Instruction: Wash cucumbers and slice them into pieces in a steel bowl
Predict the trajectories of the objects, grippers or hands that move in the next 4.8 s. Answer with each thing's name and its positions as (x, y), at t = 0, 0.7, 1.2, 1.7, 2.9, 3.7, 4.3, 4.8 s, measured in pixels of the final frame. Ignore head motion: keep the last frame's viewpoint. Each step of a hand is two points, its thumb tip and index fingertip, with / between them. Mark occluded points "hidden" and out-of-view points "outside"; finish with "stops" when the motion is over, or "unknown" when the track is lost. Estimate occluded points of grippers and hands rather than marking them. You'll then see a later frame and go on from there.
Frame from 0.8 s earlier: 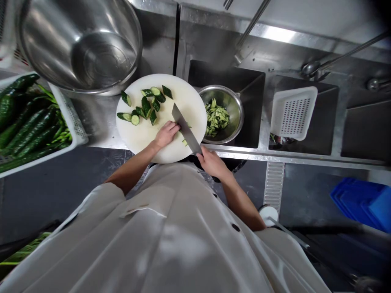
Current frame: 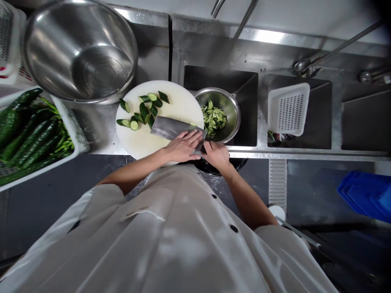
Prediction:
steel cleaver: (176, 130) (188, 129) (226, 116) (187, 142) (184, 140) (183, 141) (188, 137) (214, 125)
cucumber chunk: (151, 121) (150, 121) (174, 133) (175, 135) (175, 136) (173, 134) (175, 133) hidden
cucumber chunk: (153, 109) (153, 109) (153, 109) (153, 109) (153, 109) (153, 109) (151, 109) (172, 128)
left hand: (199, 156)/(202, 140) (151, 129)/(156, 127) (172, 136)/(174, 134) (172, 136)/(176, 136) (170, 136)/(176, 137) (169, 136)/(175, 136) (160, 124)/(166, 117) (174, 129)/(172, 123)
right hand: (203, 150)/(205, 148) (199, 149)/(203, 152) (226, 143)/(226, 147) (200, 165)/(201, 163) (194, 163)/(195, 159) (195, 166)/(196, 163) (200, 164)/(199, 162) (215, 148)/(214, 146)

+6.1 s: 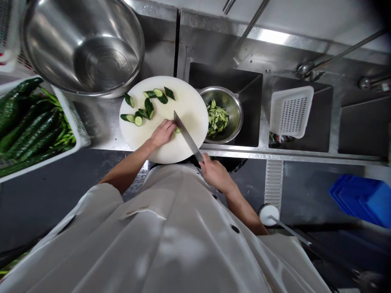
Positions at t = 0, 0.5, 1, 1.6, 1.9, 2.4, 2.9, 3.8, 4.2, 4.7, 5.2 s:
steel cleaver: (188, 137) (186, 135) (181, 132) (180, 129) (186, 125) (205, 126) (201, 134) (186, 139) stops
cucumber chunk: (148, 106) (148, 106) (148, 106) (148, 106) (148, 106) (150, 106) (173, 132) stops
left hand: (172, 130)/(177, 128) (172, 129)/(177, 130) (172, 129)/(177, 130) (173, 130)/(176, 131) (167, 128)/(172, 127) (155, 115)/(157, 109) (172, 130)/(174, 126) (174, 137)/(179, 134) (173, 135)/(179, 134) stops
right hand: (198, 160)/(199, 156) (195, 159)/(197, 155) (193, 157)/(194, 153) (191, 153)/(191, 149) (195, 153)/(196, 149) (209, 145)/(209, 145) (209, 159)/(207, 156) (198, 169)/(199, 167) (196, 166)/(197, 163) (194, 165)/(195, 163) (193, 164)/(194, 162)

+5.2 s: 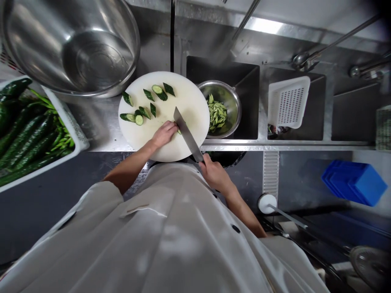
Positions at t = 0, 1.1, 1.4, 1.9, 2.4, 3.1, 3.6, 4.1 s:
steel cleaver: (188, 135) (210, 121) (202, 130) (188, 134) (186, 134) (186, 135) (191, 136) (223, 116)
cucumber chunk: (153, 109) (169, 117) (179, 130) (179, 130) (178, 129) (177, 129) (175, 129) hidden
cucumber chunk: (145, 112) (145, 112) (145, 112) (145, 112) (145, 112) (145, 112) (145, 112) (176, 122)
left hand: (175, 130)/(180, 130) (167, 120)/(171, 117) (176, 135)/(180, 131) (174, 135)/(180, 130) (175, 133)/(179, 131) (174, 130)/(178, 131) (164, 126)/(167, 122) (172, 125)/(173, 125)
right hand: (197, 160)/(198, 158) (216, 144)/(214, 143) (213, 156)/(212, 154) (204, 160)/(204, 157) (202, 160)/(201, 156) (201, 160)/(201, 155) (205, 162)/(203, 161) (225, 141)/(223, 140)

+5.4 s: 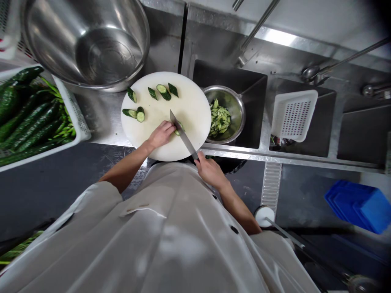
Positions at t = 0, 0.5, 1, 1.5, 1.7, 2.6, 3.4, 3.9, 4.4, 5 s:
steel cleaver: (184, 136) (184, 137) (184, 134) (207, 125) (216, 124) (182, 133) (179, 133) (182, 129) (200, 130) (190, 137)
cucumber chunk: (141, 115) (141, 115) (141, 115) (146, 115) (175, 130) (175, 131) (174, 130) (173, 130) hidden hidden
long cucumber chunk: (129, 113) (129, 113) (129, 113) (129, 113) (129, 113) (129, 113) (129, 113) (129, 113) (145, 118) (173, 130)
left hand: (171, 131)/(177, 131) (172, 130)/(176, 131) (170, 129)/(173, 131) (154, 124)/(157, 118) (173, 133)/(176, 129) (170, 130)/(174, 131) (170, 129)/(173, 131) (168, 129)/(172, 132) (144, 123)/(143, 116) (168, 135)/(175, 132)
right hand: (197, 163)/(198, 158) (196, 163)/(197, 158) (196, 160)/(196, 156) (213, 148)/(212, 147) (219, 151)/(218, 148) (197, 161)/(197, 156) (193, 159)/(194, 155) (192, 156)/(193, 151) (208, 154)/(207, 151) (201, 164)/(201, 160)

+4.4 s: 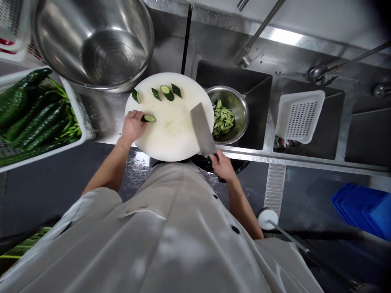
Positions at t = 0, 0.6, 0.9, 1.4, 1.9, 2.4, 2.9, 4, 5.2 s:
steel cleaver: (203, 130) (192, 138) (186, 140) (184, 137) (180, 135) (181, 136) (183, 136) hidden (181, 139)
long cucumber chunk: (148, 119) (175, 131) (175, 131) (176, 132) (174, 131) (172, 130) (172, 130) hidden hidden
cucumber chunk: (156, 94) (156, 94) (156, 94) (156, 94) (156, 94) (156, 94) (156, 94) (172, 128) (172, 132)
left hand: (146, 123)/(146, 117) (171, 135)/(177, 132) (171, 134)/(177, 133) (171, 132)/(176, 132) (171, 131)/(175, 132) (171, 131)/(175, 132) (170, 130)/(175, 131) (169, 128)/(171, 128) (168, 134)/(173, 134)
right hand: (210, 155)/(209, 152) (203, 165)/(203, 161) (199, 167)/(199, 163) (196, 163)/(197, 158) (193, 162)/(195, 158) (193, 161)/(194, 157) (196, 162)/(196, 158) unknown

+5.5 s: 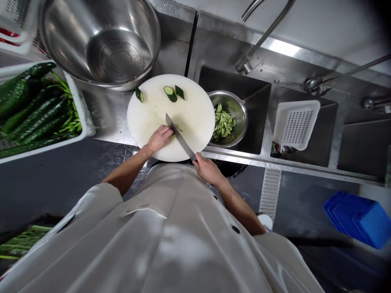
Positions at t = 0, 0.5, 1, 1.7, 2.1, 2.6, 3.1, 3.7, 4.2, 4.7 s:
steel cleaver: (181, 138) (186, 137) (208, 128) (187, 141) (189, 139) (186, 138) (185, 139) (184, 139) (191, 135) hidden
cucumber chunk: (139, 95) (139, 95) (147, 103) (174, 131) (177, 129) (177, 131) (178, 130) (177, 130) (177, 130) hidden
left hand: (170, 134)/(175, 135) (167, 132)/(172, 134) (150, 111)/(151, 100) (172, 137)/(176, 135) (175, 133)/(178, 134) (172, 132)/(177, 133) (173, 131)/(176, 133) (172, 130)/(175, 133) (165, 118)/(167, 120) (174, 100)/(169, 98)
right hand: (197, 164)/(197, 161) (200, 164)/(200, 160) (213, 152)/(212, 150) (200, 168)/(201, 164) (199, 170)/(201, 167) (196, 164)/(197, 161) (195, 164)/(196, 161) (195, 166)/(196, 162) (202, 167)/(201, 164) unknown

